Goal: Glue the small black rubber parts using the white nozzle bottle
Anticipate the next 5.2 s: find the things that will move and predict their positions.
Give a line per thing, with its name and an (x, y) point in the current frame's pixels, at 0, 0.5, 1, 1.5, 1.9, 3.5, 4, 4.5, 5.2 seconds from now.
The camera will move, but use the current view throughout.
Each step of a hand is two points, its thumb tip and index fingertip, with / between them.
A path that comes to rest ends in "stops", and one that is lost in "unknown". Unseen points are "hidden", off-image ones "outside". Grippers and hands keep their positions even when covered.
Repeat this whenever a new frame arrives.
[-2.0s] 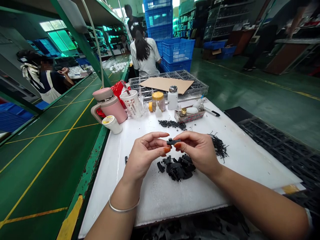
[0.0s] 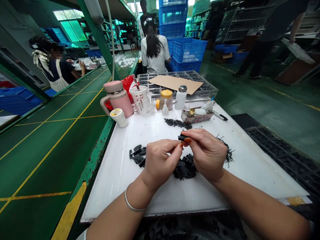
small black rubber part: (182, 138) (183, 138) (184, 134) (184, 135) (182, 137) (200, 126) hidden hidden hidden
left hand: (181, 145)/(185, 149) (184, 145)/(189, 150) (187, 144)/(187, 147) (183, 142)/(184, 143) (178, 138)/(179, 136) (170, 136)/(167, 127) unknown
right hand: (187, 138)/(182, 134) (188, 138)/(184, 134) (189, 135)/(185, 130) (187, 137)/(188, 129) (185, 140)/(183, 133) (198, 127)/(197, 124) outside outside (220, 148)/(215, 146)

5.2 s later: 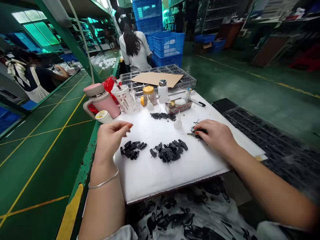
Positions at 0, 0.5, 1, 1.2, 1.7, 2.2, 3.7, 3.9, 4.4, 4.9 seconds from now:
white nozzle bottle: (178, 123) (177, 119) (197, 106) (210, 112) (208, 114) (204, 108) (168, 130) (164, 134) (160, 137) (166, 122)
small black rubber part: hidden (143, 142) (134, 131) (137, 127) (137, 139) (137, 126) (147, 126) (148, 126) stops
left hand: (132, 125)/(133, 126) (144, 143)/(143, 143) (140, 132)/(139, 130) (140, 128)/(140, 125) (138, 138)/(136, 139) (138, 123)/(143, 119) (150, 129)/(145, 122) (151, 129)/(147, 123) stops
right hand: (197, 131)/(194, 130) (171, 122)/(172, 120) (186, 109)/(190, 106) (199, 110)/(202, 109) (201, 118)/(202, 118) (200, 113)/(198, 114) (156, 129)/(156, 130) (156, 131)/(156, 132) (158, 131)/(156, 135) (151, 127)/(156, 129)

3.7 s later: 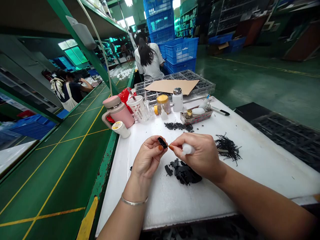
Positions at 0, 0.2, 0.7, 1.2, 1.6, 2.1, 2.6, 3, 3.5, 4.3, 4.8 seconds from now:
white nozzle bottle: (187, 149) (182, 151) (177, 155) (184, 139) (183, 142) (182, 138) (180, 142) (180, 142) (185, 132) (198, 125) (194, 127)
small black rubber part: (162, 143) (164, 143) (166, 143) (166, 141) (167, 142) (166, 139) (168, 143) (170, 144) (160, 139) (170, 142) (171, 144)
left hand: (166, 147)/(160, 138) (168, 147)/(163, 139) (168, 146)/(165, 140) (166, 144)/(165, 139) (166, 146)/(169, 141) (166, 143)/(165, 138) (167, 145)/(169, 142) (170, 146)/(170, 143) (160, 139)/(160, 138) (170, 145)/(171, 143) (171, 146)/(172, 144)
right hand: (173, 147)/(173, 149) (173, 149)/(173, 150) (175, 148)/(173, 152) (167, 144)/(172, 146) (166, 144)/(172, 147) (167, 144)/(170, 145) (165, 147)/(171, 148) (166, 147)/(172, 147) (181, 125)/(177, 121) (195, 125)/(194, 123) (192, 126)/(192, 126)

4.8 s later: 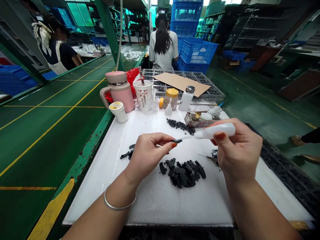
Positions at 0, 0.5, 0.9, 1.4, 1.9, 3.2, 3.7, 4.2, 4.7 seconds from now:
white nozzle bottle: (218, 131) (218, 131) (213, 123) (193, 143) (196, 144) (222, 124) (206, 140) stops
small black rubber part: (177, 141) (177, 141) (176, 140) (178, 142) (181, 139) (198, 124) (190, 136) (188, 138) (188, 139)
left hand: (177, 145)/(177, 142) (177, 144)/(177, 141) (174, 139)/(175, 136) (177, 142)/(172, 142) (179, 142)/(175, 139) (190, 126)/(188, 127) (181, 136)/(179, 134) (180, 136)/(178, 135) (181, 141)/(175, 135)
right hand: (217, 129)/(211, 129) (216, 129)/(211, 129) (204, 130)/(212, 120) (176, 145)/(178, 142) (181, 140)/(182, 142) (204, 123)/(207, 130) (192, 139)/(197, 149) (188, 141)/(193, 150) (187, 142)/(193, 149)

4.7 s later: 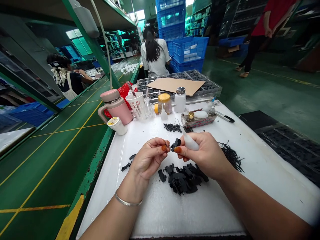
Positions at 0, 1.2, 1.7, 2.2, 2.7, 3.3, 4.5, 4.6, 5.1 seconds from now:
white nozzle bottle: (190, 142) (188, 150) (188, 150) (188, 150) (188, 150) (184, 152) (210, 126) (221, 126) (217, 148)
small black rubber part: (175, 144) (174, 150) (174, 150) (174, 150) (174, 150) (172, 153) hidden hidden hidden
left hand: (169, 148)/(164, 142) (171, 150)/(170, 150) (171, 151)/(170, 150) (170, 151)/(170, 150) (170, 151)/(169, 151) (172, 154)/(169, 152) (149, 157)/(147, 153) (148, 155)/(146, 153) (149, 143)/(149, 136)
right hand: (174, 148)/(181, 154) (176, 155)/(184, 163) (178, 154)/(183, 162) (178, 154)/(183, 162) (178, 154)/(183, 162) (181, 155)/(180, 159) (203, 132)/(202, 135) (212, 135)/(211, 136) (216, 153)/(216, 153)

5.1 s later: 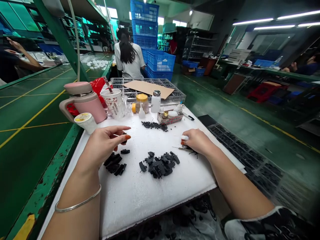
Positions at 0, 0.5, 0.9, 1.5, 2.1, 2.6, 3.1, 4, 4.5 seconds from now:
white nozzle bottle: (185, 138) (184, 138) (188, 129) (188, 132) (162, 129) (160, 137) (154, 144) (166, 121) (169, 122)
small black rubber part: (123, 139) (135, 137) (142, 136) (147, 139) (143, 137) (144, 136) (144, 135) stops
left hand: (132, 135)/(131, 130) (139, 134)/(140, 129) (144, 138)/(146, 128) (149, 140)/(150, 132) (145, 140)/(145, 129) (147, 141)/(146, 134) (147, 141)/(144, 135) (147, 136)/(145, 133) (143, 138)/(139, 121)
right hand: (184, 142)/(184, 143) (184, 142)/(184, 142) (185, 134)/(183, 134) (186, 138)/(186, 139) (150, 132)/(152, 135) (151, 135)/(150, 137) (152, 138)/(148, 141) (160, 120)/(157, 120) (160, 124)/(165, 124)

